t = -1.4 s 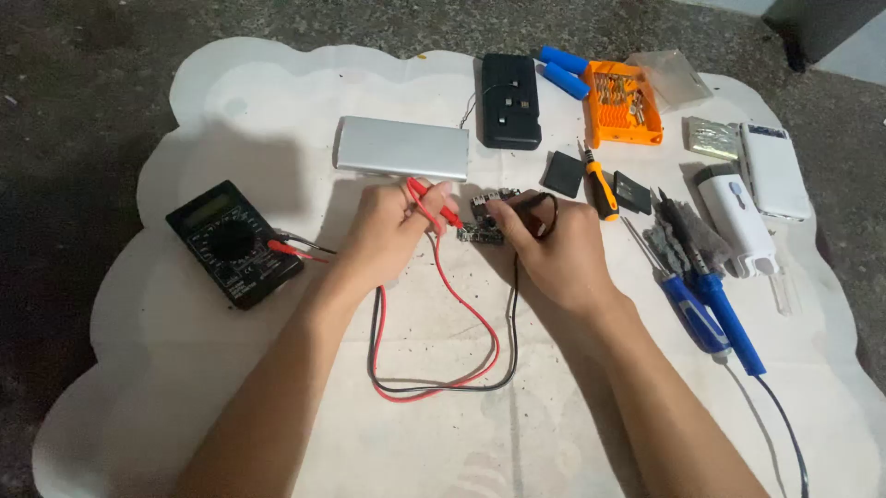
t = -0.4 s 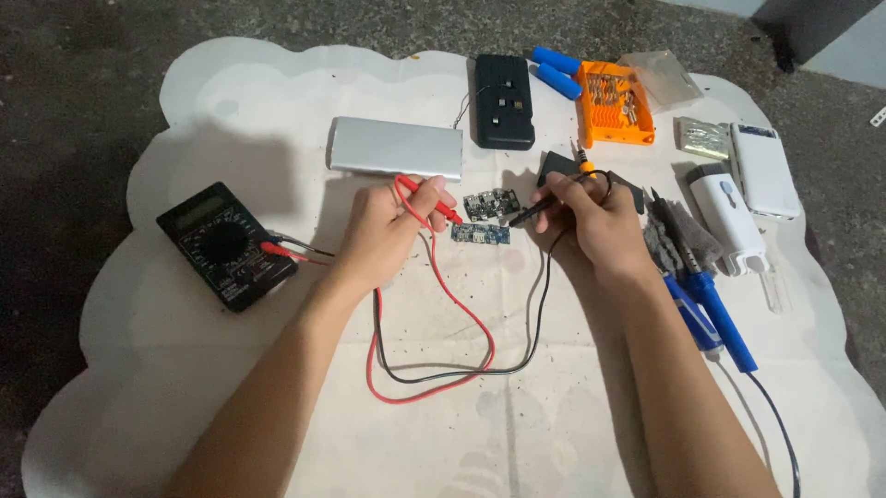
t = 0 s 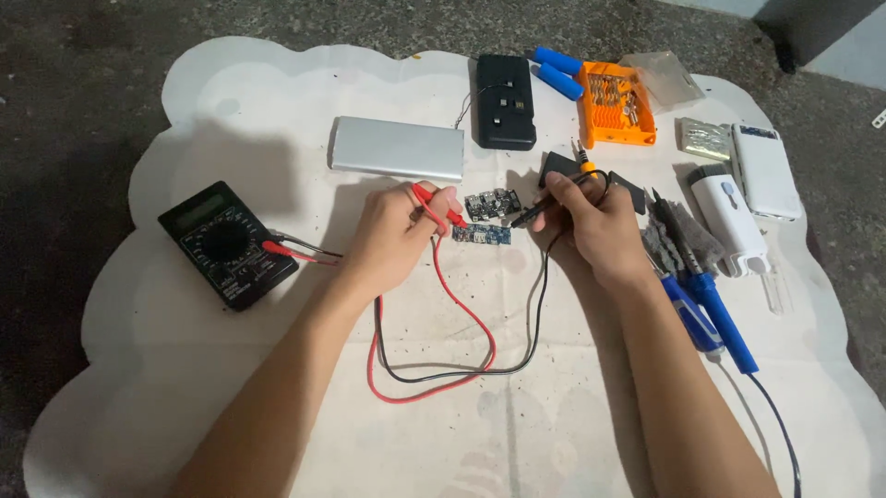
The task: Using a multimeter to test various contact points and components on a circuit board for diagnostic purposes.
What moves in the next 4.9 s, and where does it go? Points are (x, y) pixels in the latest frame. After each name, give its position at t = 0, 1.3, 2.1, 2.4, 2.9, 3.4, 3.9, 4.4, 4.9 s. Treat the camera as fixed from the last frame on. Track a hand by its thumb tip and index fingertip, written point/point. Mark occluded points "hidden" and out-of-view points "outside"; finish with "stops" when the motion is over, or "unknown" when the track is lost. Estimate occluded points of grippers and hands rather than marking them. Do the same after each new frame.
red multimeter probe: (438, 205) (438, 208) (436, 207) (432, 205) (430, 205) (429, 202) (422, 192) (430, 192) (436, 201)
left hand: (455, 189)/(451, 219) (454, 194)/(451, 223) (447, 188)/(448, 222) (447, 186)/(450, 220) (444, 187)/(447, 217) (441, 183)/(445, 212) (430, 172)/(440, 206) (442, 179)/(443, 210) (450, 187)/(454, 209)

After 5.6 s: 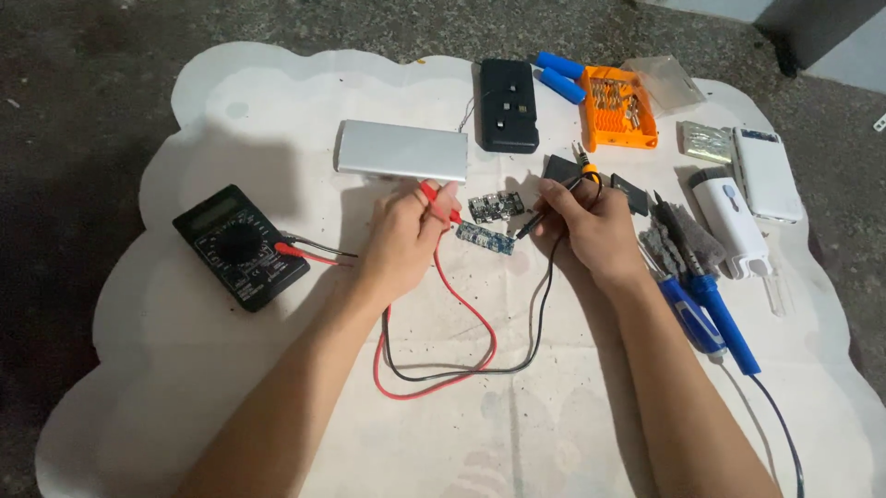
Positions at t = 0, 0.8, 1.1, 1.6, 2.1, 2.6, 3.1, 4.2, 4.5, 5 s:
left hand: (454, 187)/(450, 215) (459, 198)/(453, 237) (459, 200)/(453, 239) (448, 190)/(443, 230) (455, 195)/(445, 229) (458, 199)/(455, 229) (469, 204)/(455, 232) (458, 199)/(461, 221) (457, 196)/(457, 219) (460, 202)/(453, 216)

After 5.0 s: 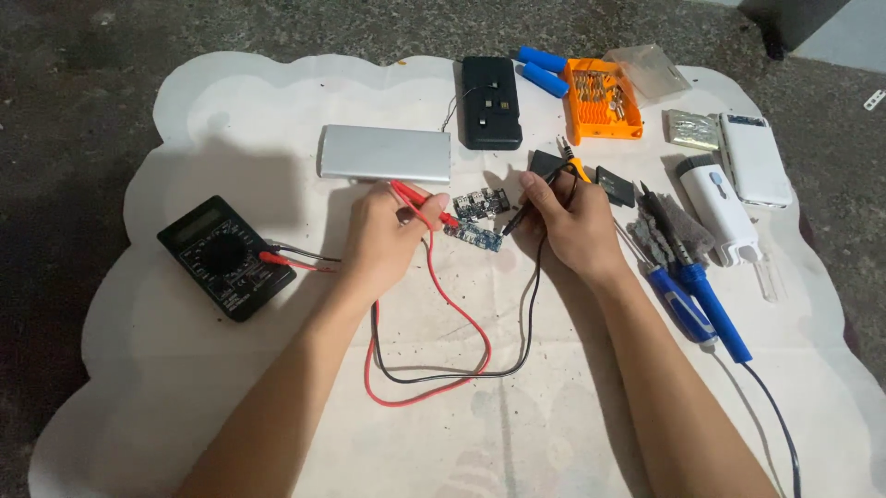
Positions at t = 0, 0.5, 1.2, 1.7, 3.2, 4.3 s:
black multimeter probe: (527, 208) (527, 206) (528, 202) (533, 199) (528, 189) (535, 189)
right hand: (529, 175)/(535, 212) (523, 173)/(530, 210) (529, 164)/(524, 193) (534, 161)/(525, 195) (532, 162)/(520, 195) (545, 163)/(536, 195)

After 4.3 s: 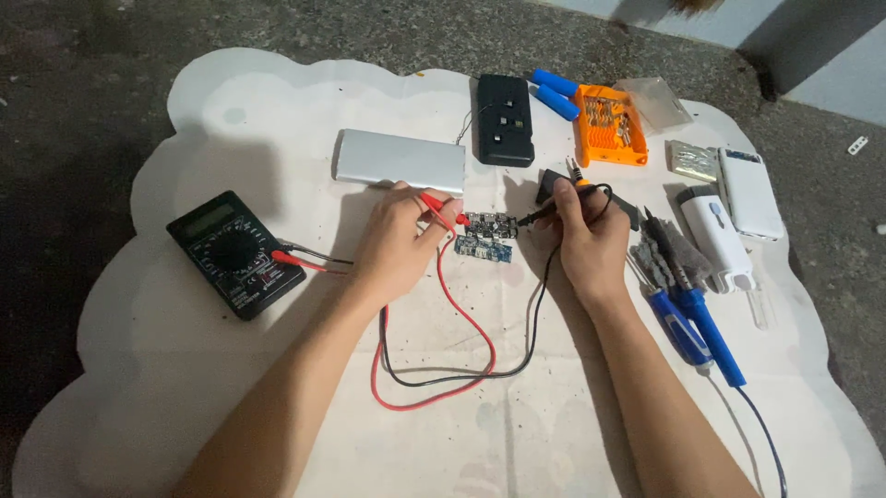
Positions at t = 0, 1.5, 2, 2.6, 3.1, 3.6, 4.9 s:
black multimeter probe: (548, 209) (579, 221) (558, 228) (558, 231) (569, 217) (566, 225) (587, 234)
right hand: (560, 185)/(549, 215) (541, 226)/(557, 232) (533, 238)/(552, 232) (533, 240)/(553, 233) (540, 222)/(543, 228) (534, 226)/(533, 226) (564, 241)/(569, 222)

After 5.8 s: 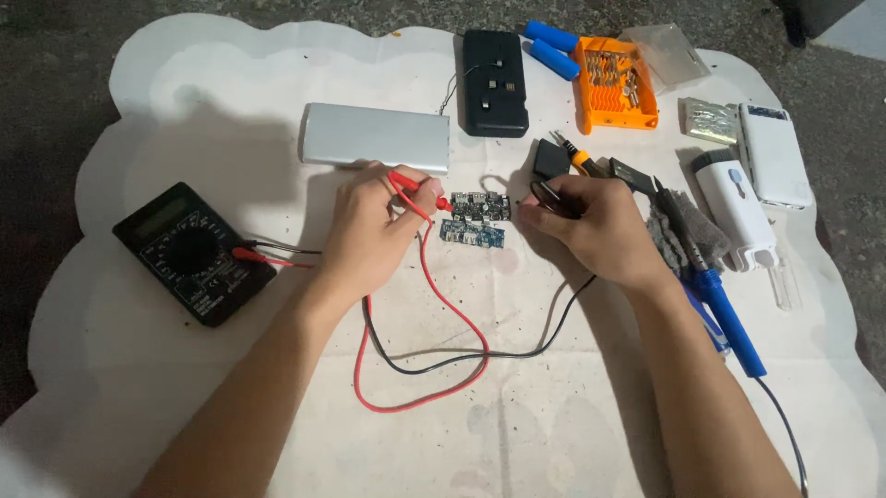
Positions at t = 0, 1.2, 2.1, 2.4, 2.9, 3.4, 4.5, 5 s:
black multimeter probe: (558, 199) (555, 202) (536, 205) (543, 200) (541, 207) (545, 204) (550, 212) (563, 196)
right hand: (524, 212)/(533, 208) (510, 213)/(512, 213) (507, 211)/(518, 201) (507, 208)/(513, 200) (508, 216)/(512, 198) (516, 211)/(509, 195) (522, 225)/(533, 216) (526, 215)/(537, 209)

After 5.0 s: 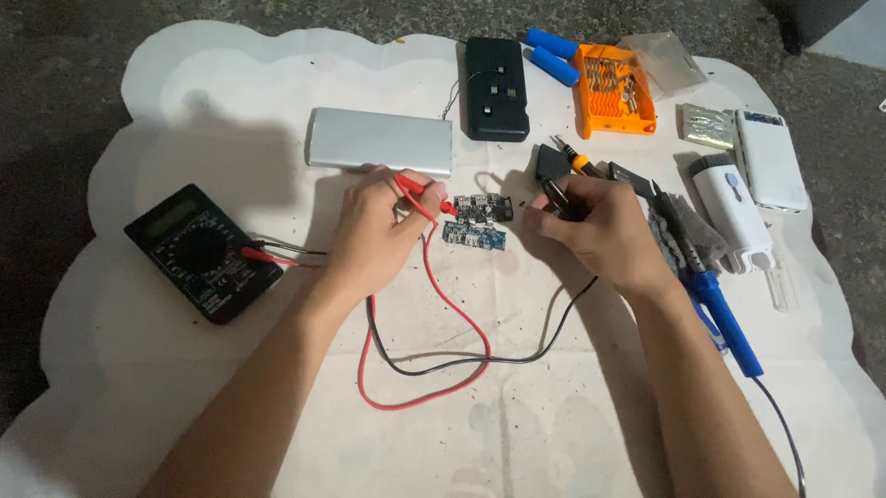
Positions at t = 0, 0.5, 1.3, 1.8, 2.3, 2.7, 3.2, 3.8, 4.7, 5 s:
red multimeter probe: (426, 195) (426, 194) (426, 194) (425, 194) (425, 191) (425, 189) (426, 191) (425, 193) (424, 190) (479, 235)
black multimeter probe: (563, 199) (558, 203) (569, 204) (583, 201) (603, 186) (616, 184) (588, 220) (563, 243) (592, 230) (574, 226)
black circuit board: (483, 208) (483, 208) (483, 208) (492, 210) (505, 210) (538, 256) (535, 293) (536, 294) (541, 299) (541, 299)
left hand: (443, 188)/(436, 198) (443, 186)/(436, 200) (444, 189)/(437, 202) (443, 187)/(438, 199) (442, 183)/(436, 198) (438, 181)/(433, 200) (438, 185)/(440, 196) (442, 184)/(438, 199) (435, 182)/(432, 203) (497, 251)/(484, 273)
right hand: (527, 217)/(538, 212) (517, 213)/(524, 205) (544, 210)/(553, 217) (555, 207)/(575, 228) (555, 191)/(566, 210) (559, 184)/(590, 219) (543, 245)/(570, 264) (527, 272)/(557, 285) (548, 254)/(604, 270) (519, 253)/(543, 269)

